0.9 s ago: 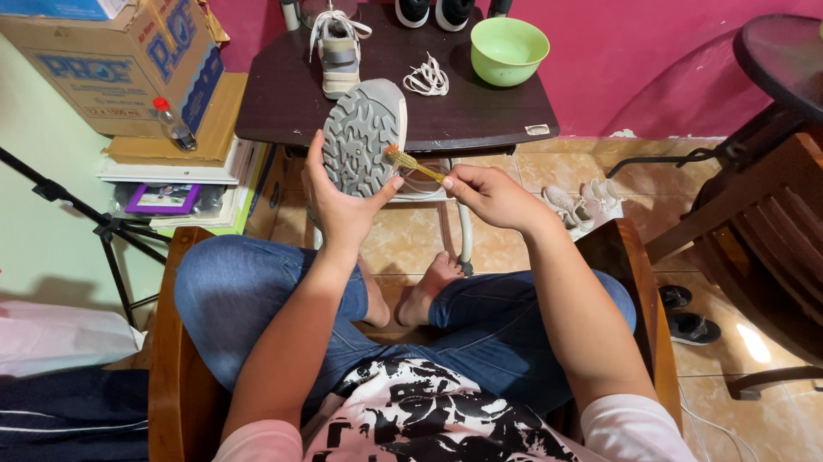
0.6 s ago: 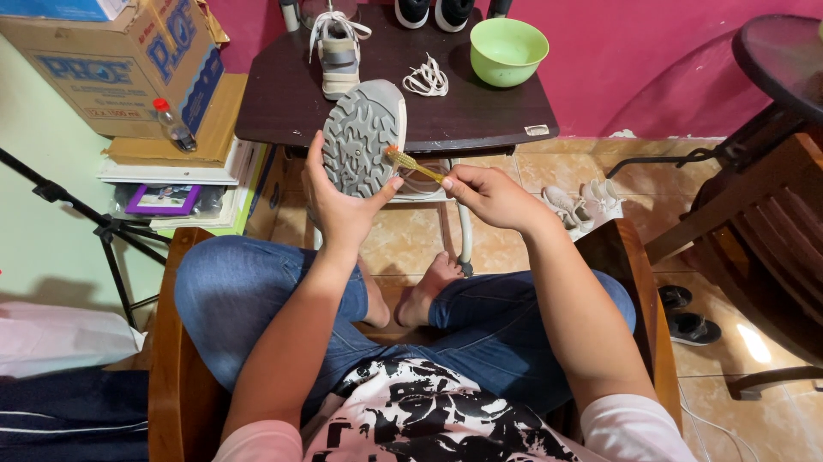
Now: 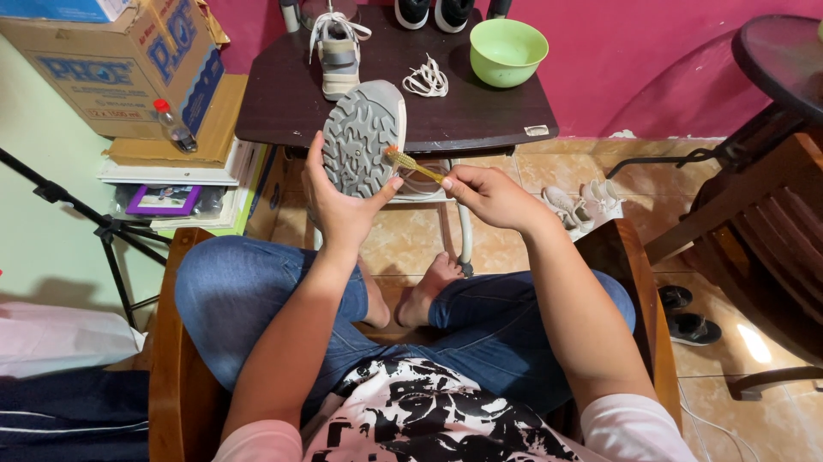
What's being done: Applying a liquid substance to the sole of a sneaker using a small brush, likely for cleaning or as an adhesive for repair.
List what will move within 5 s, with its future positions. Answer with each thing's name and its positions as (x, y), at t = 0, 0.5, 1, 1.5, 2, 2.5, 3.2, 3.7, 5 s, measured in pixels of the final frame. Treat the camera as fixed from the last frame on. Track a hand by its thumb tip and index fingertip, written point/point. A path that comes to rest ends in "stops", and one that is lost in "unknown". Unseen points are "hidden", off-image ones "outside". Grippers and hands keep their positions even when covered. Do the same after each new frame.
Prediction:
grey and white sneaker without laces: (363, 139) (363, 140) (358, 153) (353, 162) (356, 168) (359, 169) (361, 159) (374, 159) (374, 171)
yellow toothbrush: (419, 168) (423, 171) (421, 163) (418, 165) (424, 157) (416, 165) (444, 129) (477, 143) (444, 174)
left hand: (400, 184)/(317, 135) (399, 183)/(316, 133) (398, 184)/(318, 130) (396, 179)/(333, 131) (394, 190)/(346, 135) (395, 193)/(351, 136) (401, 188)/(350, 128) (415, 181)/(353, 127) (410, 196)/(365, 139)
right hand: (443, 181)/(447, 198) (450, 184)/(452, 200) (455, 175)/(456, 180) (451, 174)/(454, 176) (458, 170)/(460, 174) (448, 174)/(452, 178) (471, 145)/(472, 153) (493, 166)/(483, 179) (461, 185)/(461, 194)

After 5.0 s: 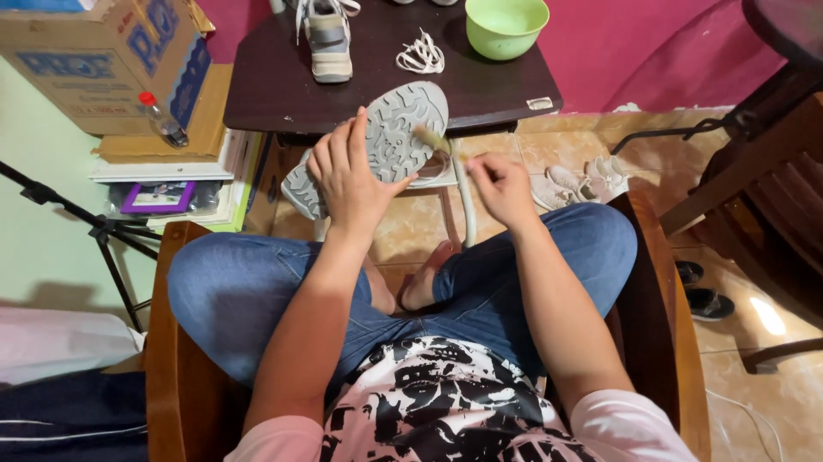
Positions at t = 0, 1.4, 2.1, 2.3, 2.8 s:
grey and white sneaker without laces: (373, 148) (373, 153) (382, 142) (381, 123) (384, 139)
yellow toothbrush: (447, 149) (467, 120) (451, 135) (427, 155) (454, 129)
left hand: (413, 173)/(362, 112) (407, 181)/(373, 115) (421, 173)/(355, 112) (402, 152)/(337, 105) (323, 145)/(330, 120)
right hand: (467, 160)/(467, 169) (481, 146)/(474, 160) (464, 158)/(456, 176) (445, 171)/(442, 188) (461, 161)/(451, 173)

